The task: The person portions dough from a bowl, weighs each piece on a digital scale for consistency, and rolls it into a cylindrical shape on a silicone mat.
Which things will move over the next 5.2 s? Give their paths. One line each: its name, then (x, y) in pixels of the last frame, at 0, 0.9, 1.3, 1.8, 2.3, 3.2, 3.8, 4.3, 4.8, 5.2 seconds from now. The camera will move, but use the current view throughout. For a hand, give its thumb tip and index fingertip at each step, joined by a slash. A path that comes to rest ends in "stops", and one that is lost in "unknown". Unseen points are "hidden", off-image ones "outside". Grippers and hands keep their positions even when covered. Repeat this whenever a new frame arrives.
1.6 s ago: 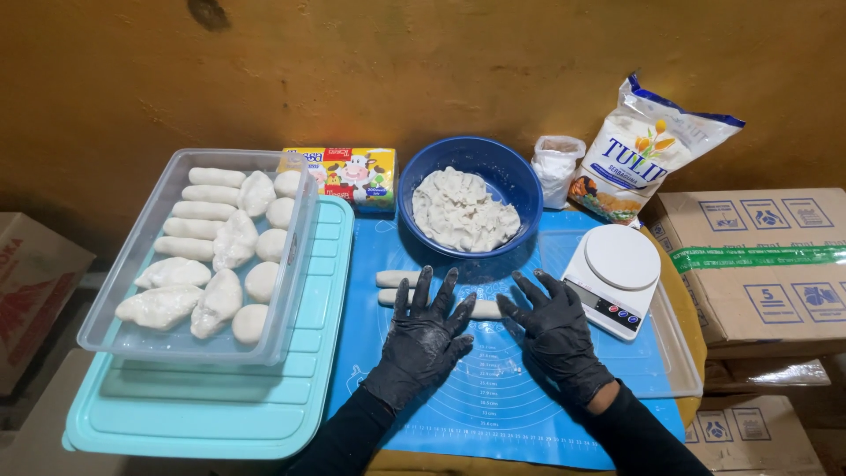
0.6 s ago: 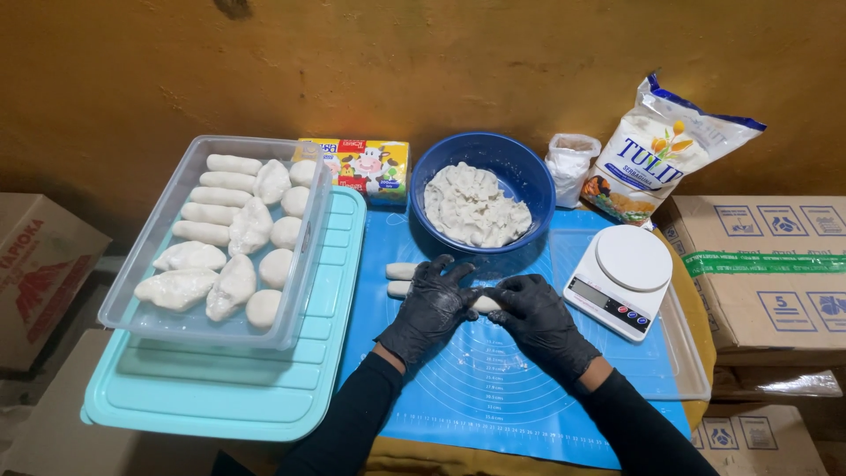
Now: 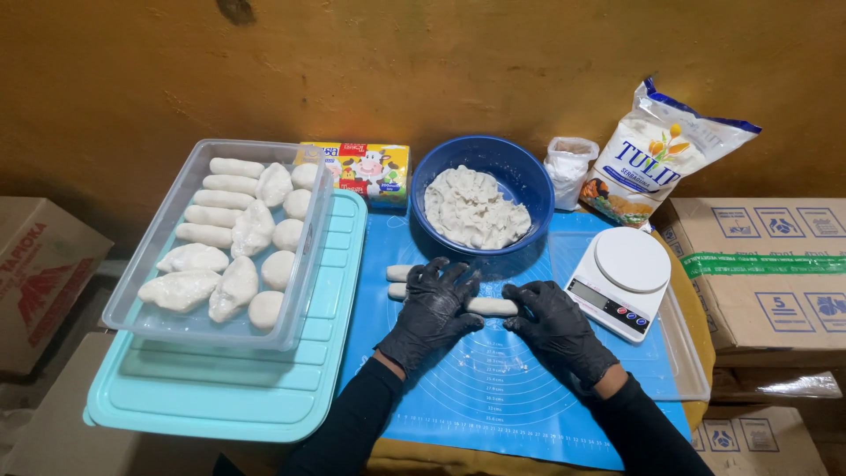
left hand: (485, 320)/(479, 280) (491, 317)/(489, 281) (485, 337)/(484, 294) (480, 328)/(462, 292) (482, 322)/(469, 294) (493, 325)/(483, 286) (476, 308)/(484, 290) (496, 318)/(498, 285) (494, 314)/(494, 284) (500, 342)/(491, 300)
right hand: (505, 320)/(503, 289) (495, 316)/(495, 289) (506, 320)/(498, 302) (521, 312)/(512, 291) (538, 312)/(534, 278) (496, 319)/(493, 286) (505, 315)/(505, 296) (495, 315)/(494, 288) (501, 319)/(497, 286) (511, 338)/(494, 302)

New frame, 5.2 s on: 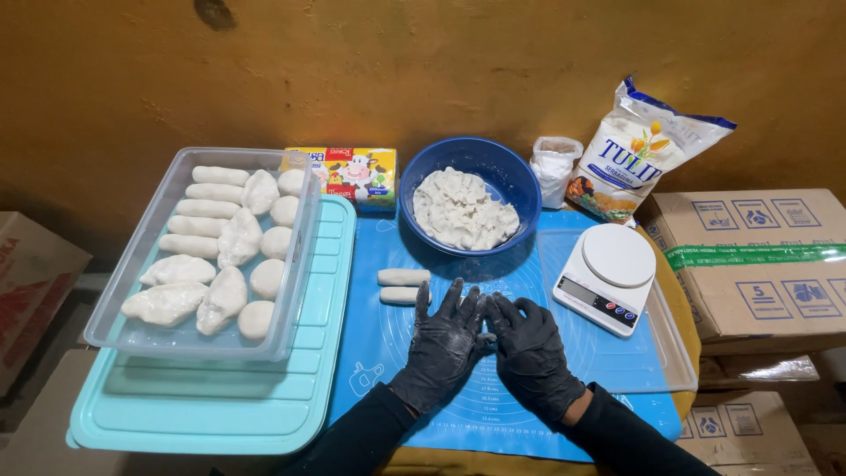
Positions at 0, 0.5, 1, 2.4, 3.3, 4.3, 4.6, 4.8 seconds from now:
white dough log: (485, 316) (478, 309) (476, 312) (386, 317) (394, 334) stops
left hand: (494, 342)/(483, 301) (475, 323)/(467, 282) (384, 264)/(372, 237) (342, 260)/(333, 231) (351, 261)/(344, 231) (496, 245)/(491, 192) (500, 241)/(490, 196) (500, 237)/(489, 193)
right hand: (504, 338)/(487, 302) (517, 309)/(506, 294) (488, 326)/(485, 287) (403, 320)/(396, 298) (454, 294)/(444, 276) (492, 241)/(493, 213) (483, 232)/(490, 214) (487, 227)/(492, 199)

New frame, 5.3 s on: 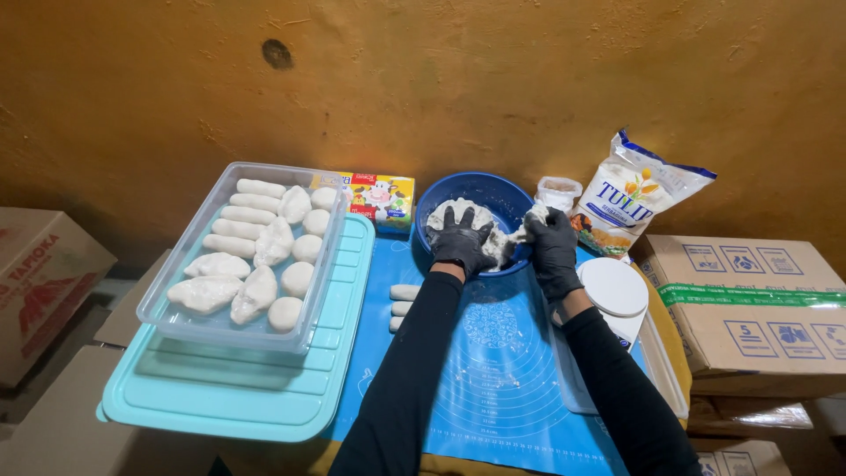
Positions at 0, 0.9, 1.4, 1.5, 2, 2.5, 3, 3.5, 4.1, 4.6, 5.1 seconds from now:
white dough piece: (535, 218) (504, 238) (495, 255) (504, 264) (553, 233) (550, 267) (533, 237) (574, 254) (621, 275) (619, 281) (619, 281)
left hand: (499, 260)/(492, 224) (487, 236)/(485, 229) (509, 264)/(481, 235) (505, 266)/(487, 239) (490, 260)/(488, 231) (491, 276)/(485, 253) (491, 276)/(487, 252) (490, 278)/(488, 254) (472, 261)/(472, 238) (454, 251)/(457, 234) (447, 249)/(452, 231)
right hand: (529, 214)/(538, 211) (516, 237)/(528, 217) (511, 251)/(500, 237) (505, 250)/(499, 252) (591, 227)/(562, 222) (575, 235)/(544, 232) (563, 224)/(536, 216) (584, 227)/(572, 265) (601, 281)/(625, 257) (647, 262)/(659, 252) (744, 292)/(720, 289)

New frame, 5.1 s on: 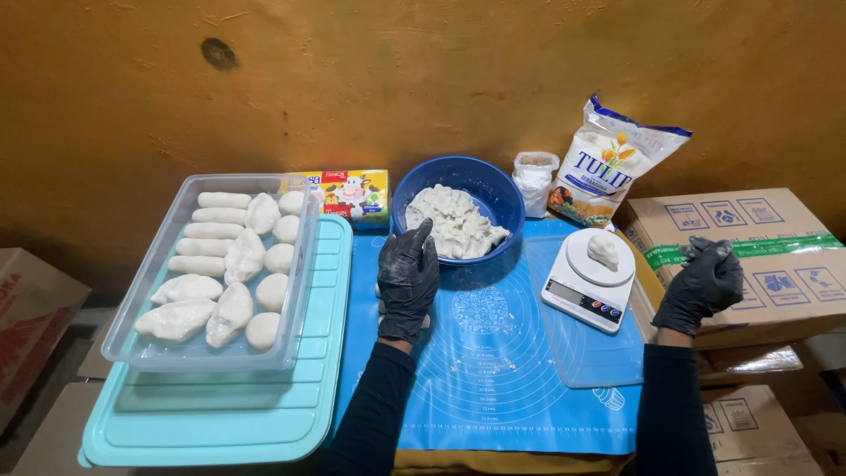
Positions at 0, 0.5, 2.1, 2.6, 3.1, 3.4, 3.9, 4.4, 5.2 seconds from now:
white dough piece: (603, 251) (603, 251) (435, 280) (469, 275) (469, 286) (469, 294) (469, 308) (485, 304) (503, 280)
left hand: (427, 241)/(429, 223) (454, 249)/(455, 230) (421, 261)/(409, 224) (481, 266)/(472, 245) (477, 254)/(488, 249) (479, 265)/(499, 256) (470, 274)/(449, 227) (482, 272)/(471, 226) (509, 270)/(498, 253)
right hand: (729, 247)/(705, 247) (638, 231)/(645, 223) (462, 345)/(447, 284) (468, 300)/(481, 250) (472, 309)/(477, 259) (529, 264)/(504, 274) (485, 310)/(481, 256) (481, 301)/(490, 256) (556, 227)/(527, 209)

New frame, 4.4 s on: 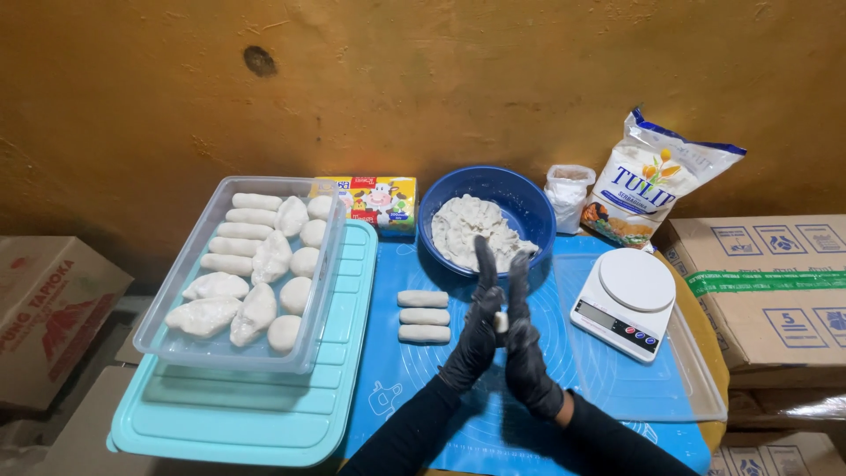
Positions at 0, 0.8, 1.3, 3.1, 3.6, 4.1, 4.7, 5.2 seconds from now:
white dough piece: (501, 323) (522, 298) hidden (522, 315) (531, 318) (518, 300) (511, 277) (506, 298)
left hand: (498, 289)/(490, 241) (528, 288)/(518, 269) (518, 281)/(533, 271) (520, 324)/(513, 267) (527, 320)/(523, 274) (535, 312)/(518, 281) (500, 282)/(492, 259) (509, 299)/(502, 277)
right hand: (497, 319)/(509, 273) (581, 247)/(551, 226) (572, 279)/(530, 296) (530, 295)/(533, 253) (552, 287)/(559, 242) (586, 252)/(559, 236) (506, 288)/(512, 256) (501, 317)/(500, 274)

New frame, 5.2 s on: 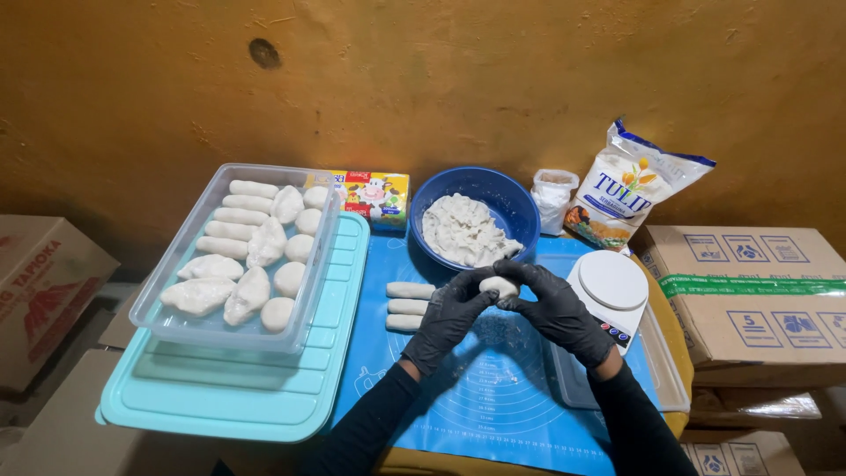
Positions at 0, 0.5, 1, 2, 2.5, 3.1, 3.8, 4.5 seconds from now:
left hand: (502, 288)/(495, 268) (505, 379)/(496, 325) (501, 362)/(495, 310) (495, 355)/(492, 298) (501, 425)/(490, 349) (496, 356)/(486, 297) (500, 388)/(487, 317) (502, 430)/(486, 353)
right hand: (493, 306)/(494, 265) (498, 352)/(492, 316) (491, 357)/(498, 308) (484, 346)/(490, 292) (475, 413)/(484, 346) (472, 358)/(486, 295) (472, 382)/(484, 311) (478, 418)/(481, 346)

